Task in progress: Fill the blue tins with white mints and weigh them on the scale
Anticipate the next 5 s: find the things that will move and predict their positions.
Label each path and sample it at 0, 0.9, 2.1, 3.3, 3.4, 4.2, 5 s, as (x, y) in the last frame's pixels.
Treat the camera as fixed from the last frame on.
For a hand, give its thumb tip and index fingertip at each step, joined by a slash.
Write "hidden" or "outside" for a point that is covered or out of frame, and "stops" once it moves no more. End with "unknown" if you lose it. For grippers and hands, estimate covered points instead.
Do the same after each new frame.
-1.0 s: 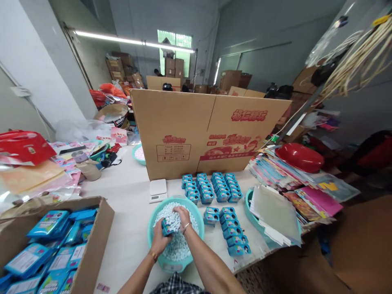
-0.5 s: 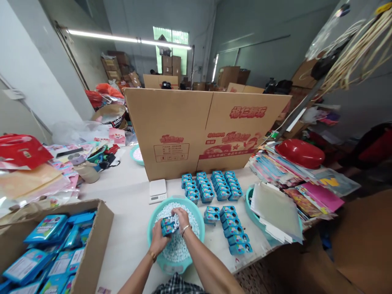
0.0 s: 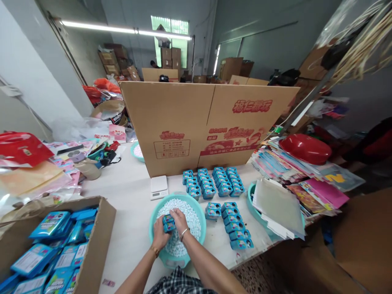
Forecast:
blue mint tin: (168, 220) (166, 224) (170, 221) (168, 223) (169, 224) (170, 224) (164, 234)
blue mint tin: (170, 227) (166, 234) (171, 229) (169, 233) (169, 234) (170, 234) (163, 250)
left hand: (169, 233)/(165, 216) (166, 239)/(164, 220) (172, 237)/(168, 216) (170, 242)/(165, 220) (170, 243)/(166, 220) (171, 245)/(169, 220) (170, 255)/(164, 226)
right hand: (172, 210)/(173, 214) (178, 215)/(178, 217) (176, 210)/(173, 213) (185, 209)/(185, 211) (184, 210)/(184, 211) (178, 211)/(173, 214) unknown

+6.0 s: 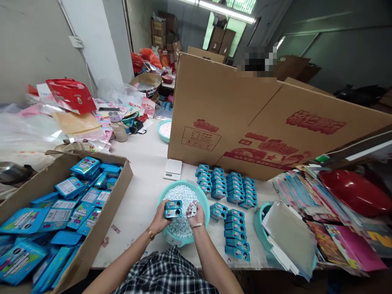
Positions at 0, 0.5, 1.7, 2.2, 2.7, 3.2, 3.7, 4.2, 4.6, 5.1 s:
blue mint tin: (173, 205) (179, 206) (181, 204) (209, 234) (218, 225) hidden hidden hidden hidden hidden
blue mint tin: (173, 213) (178, 215) (180, 213) (208, 242) (216, 233) hidden hidden hidden hidden hidden
blue mint tin: (70, 187) (70, 187) (70, 187) (70, 187) (70, 187) (70, 187) (70, 188) (61, 191) (74, 205) (160, 230)
blue mint tin: hidden hidden hidden hidden hidden hidden hidden (88, 173) (140, 197) (213, 232)
left hand: (170, 220)/(171, 201) (175, 222)/(176, 203) (185, 223)/(178, 202) (209, 250)/(211, 223) (191, 236)/(182, 214) (59, 204)/(46, 199) (74, 197)/(68, 186) (61, 193)/(58, 189) (31, 227)/(63, 209) (148, 232)/(160, 219)
right hand: (193, 201)/(193, 204) (197, 200)/(195, 201) (204, 198)/(196, 195) (214, 256)/(210, 224) (223, 243)/(215, 223) (175, 211)/(175, 205) (103, 178)/(101, 169) (100, 178)/(97, 171) (144, 202)/(143, 198) (217, 241)/(203, 218)

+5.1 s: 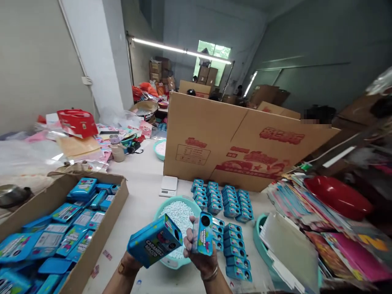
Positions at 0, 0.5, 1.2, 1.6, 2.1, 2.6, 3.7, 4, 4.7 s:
blue mint tin: (156, 241) (179, 217) (156, 208) (150, 209) (133, 234) (174, 222) (175, 216) (175, 214) (176, 211)
blue mint tin: (203, 234) (191, 222) (163, 218) (151, 219) (139, 242) (175, 227) (175, 221) (176, 220) (176, 217)
left hand: (145, 236)/(155, 226) (173, 239)/(177, 210) (159, 219)/(151, 201) (157, 221)/(149, 201) (144, 230)/(140, 230) (171, 229)/(175, 217) unknown
right hand: (206, 241)/(194, 223) (196, 225)/(186, 219) (167, 221)/(173, 209) (164, 218)/(166, 203) (168, 206)/(168, 205) (187, 218)/(188, 214) (188, 203)/(186, 204) (187, 202)/(186, 204) (184, 205)/(182, 206)

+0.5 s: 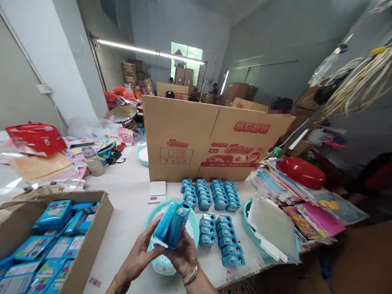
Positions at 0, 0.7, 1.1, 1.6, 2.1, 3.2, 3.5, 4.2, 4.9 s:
blue mint tin: (165, 223) (141, 219) (134, 221) (120, 253) (165, 229) (165, 222) (165, 220) (166, 217) (166, 223)
blue mint tin: (178, 225) (148, 228) (135, 233) (126, 261) (166, 233) (166, 228) (166, 226) (167, 223) (166, 230)
left hand: (159, 248)/(162, 217) (143, 231)/(134, 213) (142, 233)/(133, 214) (131, 245)/(127, 246) (162, 236)/(165, 223) unknown
right hand: (182, 228)/(173, 223) (152, 231)/(158, 217) (149, 228)/(151, 212) (157, 214)/(158, 212) (179, 222)/(179, 217) (176, 206)/(175, 208) (176, 206)/(175, 207) (173, 209)/(170, 211) (175, 216)/(168, 214)

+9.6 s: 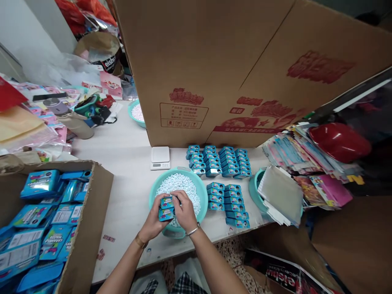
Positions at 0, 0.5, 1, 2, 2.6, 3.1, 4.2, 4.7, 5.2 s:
blue mint tin: (167, 203) (185, 210) (216, 219) hidden hidden hidden (216, 213) stops
blue mint tin: (167, 214) (184, 223) (214, 227) hidden hidden hidden (217, 221) stops
blue mint tin: hidden hidden hidden outside outside outside (157, 232) (133, 230) (114, 251)
blue mint tin: hidden hidden hidden hidden (68, 203) (54, 224) (173, 222) (141, 237) (125, 256)
left hand: (173, 215)/(170, 196) (189, 231)/(189, 200) (198, 226)/(189, 204) outside outside outside (147, 237)/(157, 212) (143, 241)/(132, 221) (119, 252)/(118, 243)
right hand: (174, 196)/(169, 193) (197, 237)/(193, 206) (227, 238)/(221, 217) (69, 249)/(62, 240) (74, 207)/(74, 202) (50, 234)/(60, 215) (181, 226)/(176, 214) (150, 246)/(155, 232) (161, 189)/(161, 187)

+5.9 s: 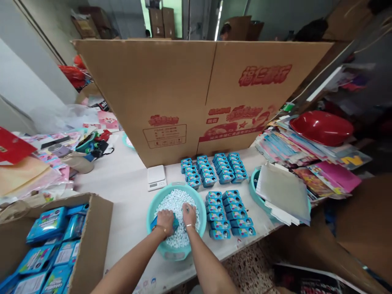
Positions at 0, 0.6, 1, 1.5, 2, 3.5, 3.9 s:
left hand: (170, 230)/(171, 217) (173, 226)/(167, 212) (170, 226)/(162, 212) (169, 226)/(162, 211) (167, 225)/(162, 209) (170, 224)/(167, 215) (171, 228)/(163, 215)
right hand: (183, 205)/(184, 204) (182, 199)/(180, 199) (172, 201)/(171, 202) (170, 200)/(169, 203) (170, 201)/(169, 203) (172, 198)/(171, 199) (174, 202)/(171, 206)

